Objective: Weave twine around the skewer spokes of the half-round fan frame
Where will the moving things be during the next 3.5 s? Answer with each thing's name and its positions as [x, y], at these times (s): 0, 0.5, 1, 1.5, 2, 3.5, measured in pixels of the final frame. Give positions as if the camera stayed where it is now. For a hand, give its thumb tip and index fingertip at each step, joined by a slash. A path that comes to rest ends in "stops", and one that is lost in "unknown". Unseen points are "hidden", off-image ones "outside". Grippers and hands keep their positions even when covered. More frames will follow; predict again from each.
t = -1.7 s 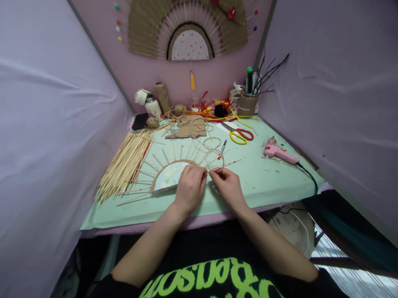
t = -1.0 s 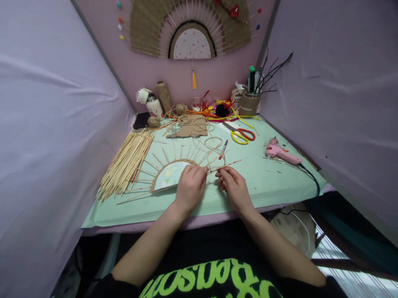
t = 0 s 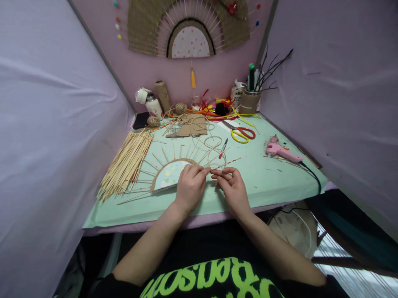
right hand: [217, 175]/[224, 173] [215, 174]/[223, 170] [212, 170]/[224, 168] [213, 171]/[223, 165] [214, 170]/[224, 165] [211, 172]/[212, 175]

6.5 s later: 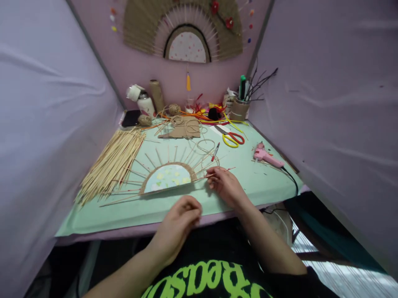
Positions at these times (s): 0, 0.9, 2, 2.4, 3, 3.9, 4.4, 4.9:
jute twine strand: [209, 163] [209, 170] [222, 173] [222, 178] [224, 189] [226, 184] stops
left hand: [200, 202]/[203, 200] [196, 179]/[206, 182] [197, 180]/[205, 183] [203, 183]/[206, 182] [204, 185]/[204, 179] [200, 187]/[203, 180] [197, 185]/[203, 181] [186, 177]/[203, 182]
right hand: [213, 168]/[209, 171] [230, 158]/[231, 159] [239, 180]/[239, 180] [237, 178]/[240, 179] [228, 195]/[228, 198] [263, 156]/[265, 155] [262, 159]/[264, 159] [263, 159]/[265, 160]

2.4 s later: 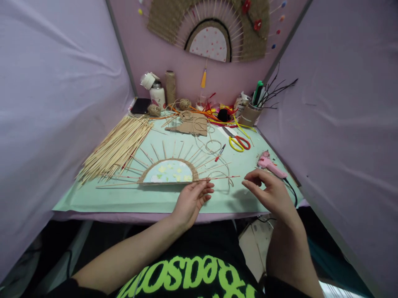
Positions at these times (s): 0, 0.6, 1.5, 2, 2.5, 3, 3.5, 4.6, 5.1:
half-round fan frame with skewer spokes: [169, 171] [167, 170] [167, 170] [167, 171] [166, 172] [167, 171] [166, 172] [179, 176] [208, 173]
jute twine strand: [226, 179] [226, 189] [228, 185] [228, 185] [228, 185] [228, 185] [217, 175] [238, 181] [237, 179]
left hand: [207, 181]/[209, 180] [208, 182]/[208, 177] [204, 184]/[207, 178] [200, 182]/[206, 179] [190, 172]/[206, 179] [192, 175]/[206, 179] [184, 174]/[199, 179] [198, 178]/[211, 178] [222, 175]/[252, 176]
right hand: [242, 180]/[244, 183] [230, 196]/[229, 200] [268, 163]/[269, 163] [266, 166]/[268, 167] [267, 167]/[269, 168] [241, 173]/[239, 162] [216, 177]/[213, 178] [274, 173]/[252, 171] unknown

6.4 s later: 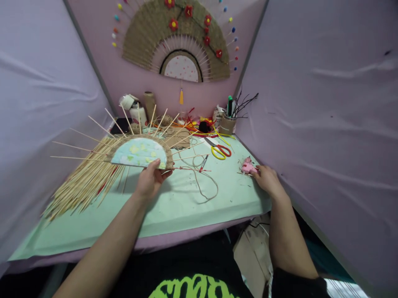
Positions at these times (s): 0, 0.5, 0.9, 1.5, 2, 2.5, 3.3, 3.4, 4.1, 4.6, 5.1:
half-round fan frame with skewer spokes: [141, 152] [140, 153] [142, 154] [144, 156] [144, 156] [144, 157] [144, 157] [142, 157] [136, 157] [127, 157] [150, 157]
jute twine strand: [208, 190] [207, 192] [203, 194] [199, 194] [198, 195] [197, 195] [197, 195] [197, 194] [205, 195] [200, 179] [202, 165]
pink hot glue gun: [251, 169] [238, 172] [216, 178] [201, 183] [200, 184] [199, 184] [198, 184] [200, 184] [247, 170] [248, 179] [248, 179]
left hand: [161, 159]/[164, 158] [162, 161]/[163, 157] [163, 162]/[162, 154] [164, 164]/[163, 156] [165, 165]/[164, 156] [166, 165]/[164, 155] [165, 165]/[166, 157] [164, 165]/[165, 158] [159, 163]/[158, 155] [152, 162]/[154, 157] [168, 167]/[170, 167]

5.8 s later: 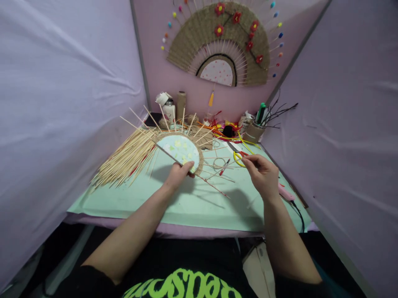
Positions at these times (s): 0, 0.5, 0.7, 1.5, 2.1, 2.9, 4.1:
half-round fan frame with skewer spokes: [180, 151] [175, 150] [176, 151] [190, 156] [190, 157] [196, 152] [201, 158]
jute twine strand: [228, 167] [227, 173] [227, 170] [224, 168] [226, 166] [243, 160] [232, 162]
left hand: [193, 162]/[194, 165] [190, 157]/[189, 158] [190, 157]/[190, 158] [200, 170]/[203, 165] [197, 167]/[199, 165] [199, 157]/[201, 161] [213, 189]/[211, 186]
right hand: [243, 159]/[243, 161] [237, 173]/[237, 175] [240, 167]/[241, 169] [231, 161]/[233, 163] [238, 160]/[235, 161] [266, 159]/[261, 160] [225, 167]/[226, 165]

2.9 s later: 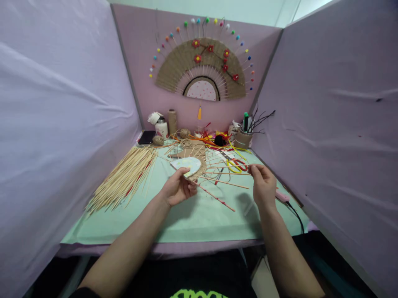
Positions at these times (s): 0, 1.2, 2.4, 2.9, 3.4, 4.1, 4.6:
half-round fan frame with skewer spokes: [188, 166] [193, 171] [198, 168] [192, 160] [188, 156] [185, 154] [184, 155]
jute twine strand: [233, 168] [223, 171] [224, 180] [218, 172] [214, 169] [209, 173] [208, 173]
pink hot glue gun: [280, 196] [280, 196] [280, 196] [267, 183] [274, 169] [255, 175] [261, 179]
left hand: [191, 170]/[193, 174] [207, 200]/[205, 197] [193, 180]/[211, 161] [192, 169]/[204, 152] [186, 165]/[199, 148] [183, 162]/[195, 144] [181, 161]/[199, 145]
right hand: [253, 165]/[249, 166] [216, 177]/[217, 175] [228, 189]/[227, 181] [270, 183]/[268, 181] [273, 173]/[270, 170] [250, 180]/[237, 174] [257, 185]/[243, 179]

